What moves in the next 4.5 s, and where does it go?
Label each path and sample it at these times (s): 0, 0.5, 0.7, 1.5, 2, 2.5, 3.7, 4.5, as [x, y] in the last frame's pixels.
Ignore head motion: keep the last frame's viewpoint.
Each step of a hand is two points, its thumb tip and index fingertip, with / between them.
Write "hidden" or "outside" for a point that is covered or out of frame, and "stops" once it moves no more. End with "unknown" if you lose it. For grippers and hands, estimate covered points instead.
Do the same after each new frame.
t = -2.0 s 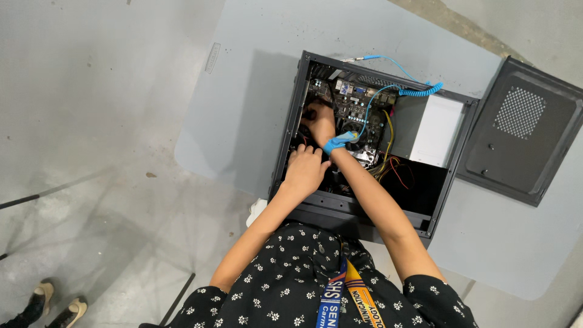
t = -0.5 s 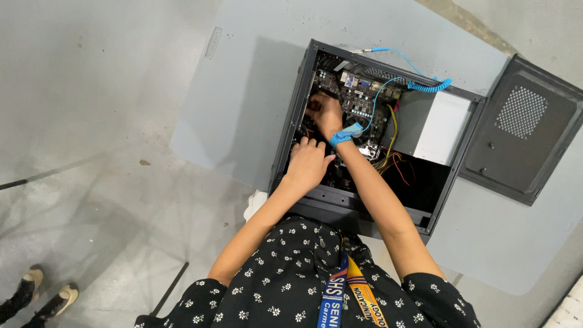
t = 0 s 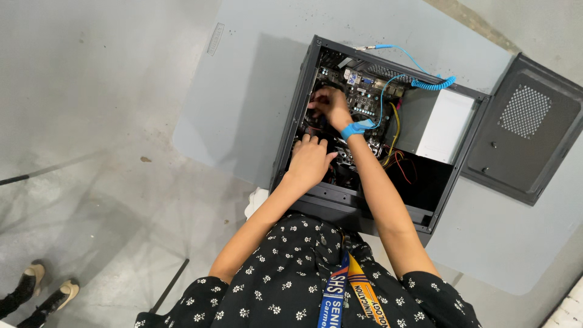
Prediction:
left hand: [334, 153]/[323, 144] [334, 153]/[323, 144] [334, 153]/[323, 144] [335, 154]/[324, 143] [335, 153]/[325, 143] [334, 154]/[324, 144] [331, 158]/[321, 151] [324, 159]/[323, 150]

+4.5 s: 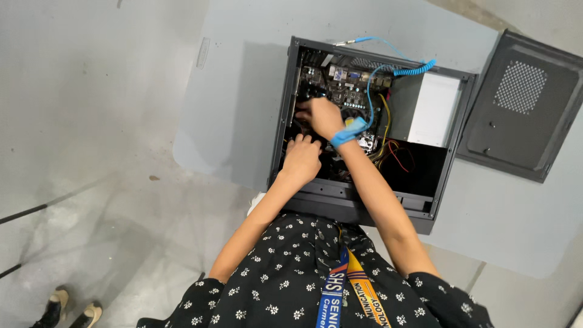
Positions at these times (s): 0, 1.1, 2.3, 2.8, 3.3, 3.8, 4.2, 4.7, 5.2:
flat black cable with small connectors: hidden [327, 147] [340, 138] [324, 136] [348, 129] [350, 131] stops
left hand: [318, 153]/[317, 145] [320, 143]/[319, 139] [310, 120]/[318, 115] [319, 123]/[322, 116] [338, 155]/[338, 151] [342, 157]/[341, 156] [334, 144]/[339, 153] [336, 147]/[338, 150] [336, 148]/[336, 154]
right hand: [300, 108]/[302, 108] [339, 168]/[337, 154] [348, 159]/[345, 139] [312, 161]/[314, 161] [343, 135]/[343, 139] [338, 139]/[337, 136] [342, 137]/[339, 134] [339, 144]/[340, 139] [337, 142]/[335, 141]

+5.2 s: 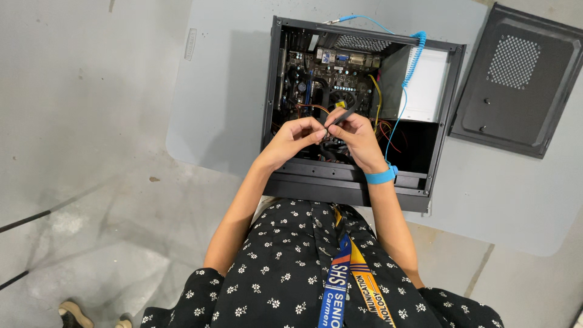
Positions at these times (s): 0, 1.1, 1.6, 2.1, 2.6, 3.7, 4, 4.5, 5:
left hand: [325, 132]/[326, 137] [324, 131]/[324, 130] [330, 146]/[328, 133] [328, 142]/[326, 130] [322, 129]/[326, 136] [323, 130]/[320, 130] [330, 135]/[326, 135] outside/[520, 281] [243, 313]/[253, 308]
right hand: [325, 125]/[324, 124] [324, 124]/[322, 122] [329, 126]/[329, 129] [329, 126]/[330, 129] [327, 123]/[326, 128] [345, 115]/[342, 124] [336, 135]/[336, 131] [331, 138]/[333, 139] [333, 132]/[334, 133]

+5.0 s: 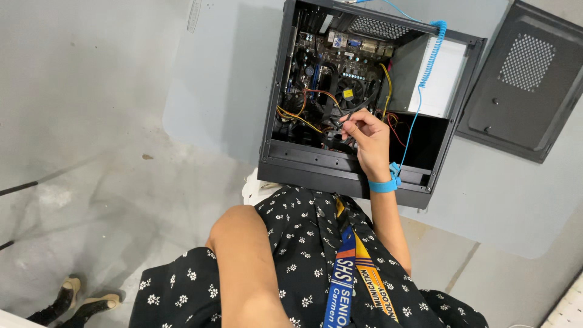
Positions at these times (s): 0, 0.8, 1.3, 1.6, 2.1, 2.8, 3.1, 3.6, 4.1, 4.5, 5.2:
flat black cable with small connectors: [353, 110] [359, 119] [357, 125] [357, 128] [358, 131] [358, 128] [357, 132] [355, 128] [357, 126] [359, 130] [355, 122]
left hand: [237, 298]/[247, 294] [331, 147]/[332, 139] [340, 137]/[340, 130] [345, 141]/[342, 139] [352, 145]/[349, 142] [339, 138]/[336, 138] [347, 144]/[348, 138] [345, 139]/[345, 139] [341, 139]/[340, 134] [341, 141]/[339, 136] [335, 138]/[335, 133]
right hand: [343, 121]/[345, 122] [349, 127]/[348, 127] [346, 133]/[343, 132] [348, 136]/[347, 139] [358, 139]/[348, 138] [343, 141]/[347, 136] [355, 135]/[353, 138] [351, 134]/[347, 137] [346, 134]/[348, 137] [345, 140]/[349, 139] [339, 133]/[339, 129]

